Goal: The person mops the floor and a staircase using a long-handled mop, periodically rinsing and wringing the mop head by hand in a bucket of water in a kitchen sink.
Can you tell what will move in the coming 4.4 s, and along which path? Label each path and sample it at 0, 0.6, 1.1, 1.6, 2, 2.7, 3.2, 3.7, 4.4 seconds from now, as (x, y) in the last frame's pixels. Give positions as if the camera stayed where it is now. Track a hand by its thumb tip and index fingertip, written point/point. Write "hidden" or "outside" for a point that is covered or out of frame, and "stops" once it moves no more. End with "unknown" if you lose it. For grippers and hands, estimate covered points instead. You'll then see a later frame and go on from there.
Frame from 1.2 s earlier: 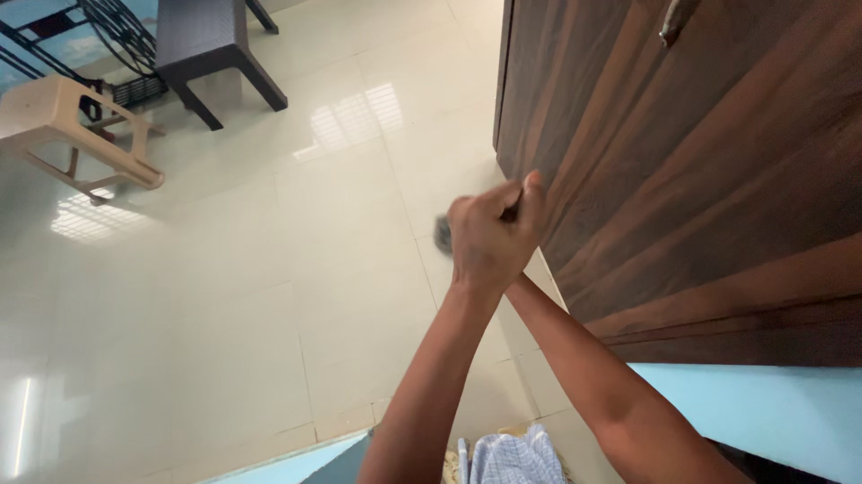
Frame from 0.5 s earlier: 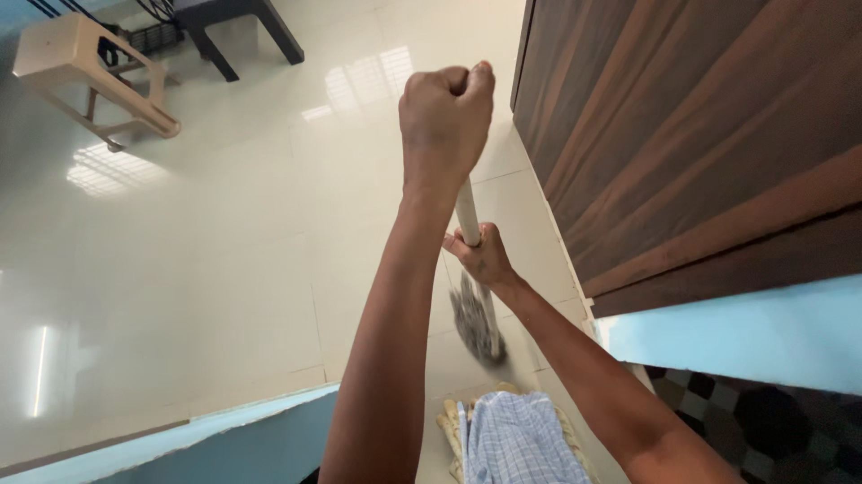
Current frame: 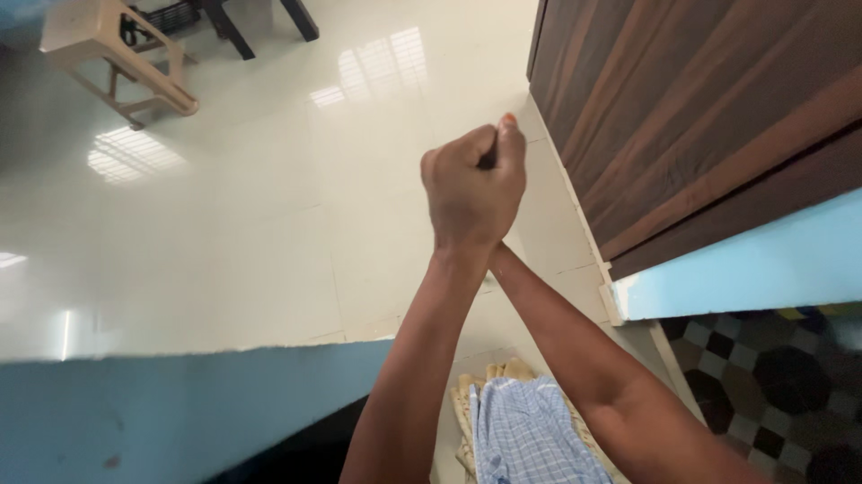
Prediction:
long-handled string mop: (488, 280) (501, 409) (565, 400) outside outside outside outside outside outside
left hand: (508, 113)/(496, 174) (571, 268)/(558, 341) (517, 354)/(533, 414) (621, 425)/outside outside outside outside outside outside
right hand: (431, 215)/(453, 230) (457, 337)/(470, 347) (494, 354)/(504, 358) (468, 428)/(475, 436) (635, 407)/(643, 420) outside outside outside outside

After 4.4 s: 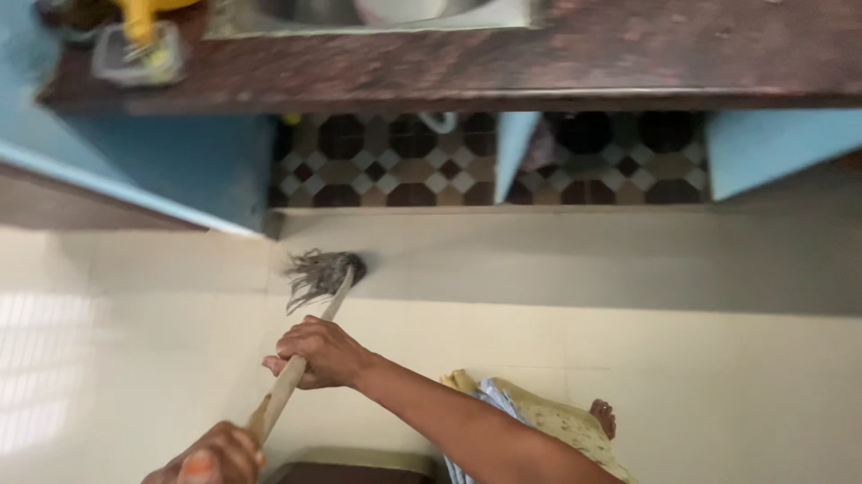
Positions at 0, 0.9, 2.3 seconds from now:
long-handled string mop: (312, 339) outside (779, 270)
left hand: (200, 465)/(224, 476) outside outside
right hand: (269, 365)/(296, 366) (834, 331)/(845, 348) (619, 261)/(627, 274)

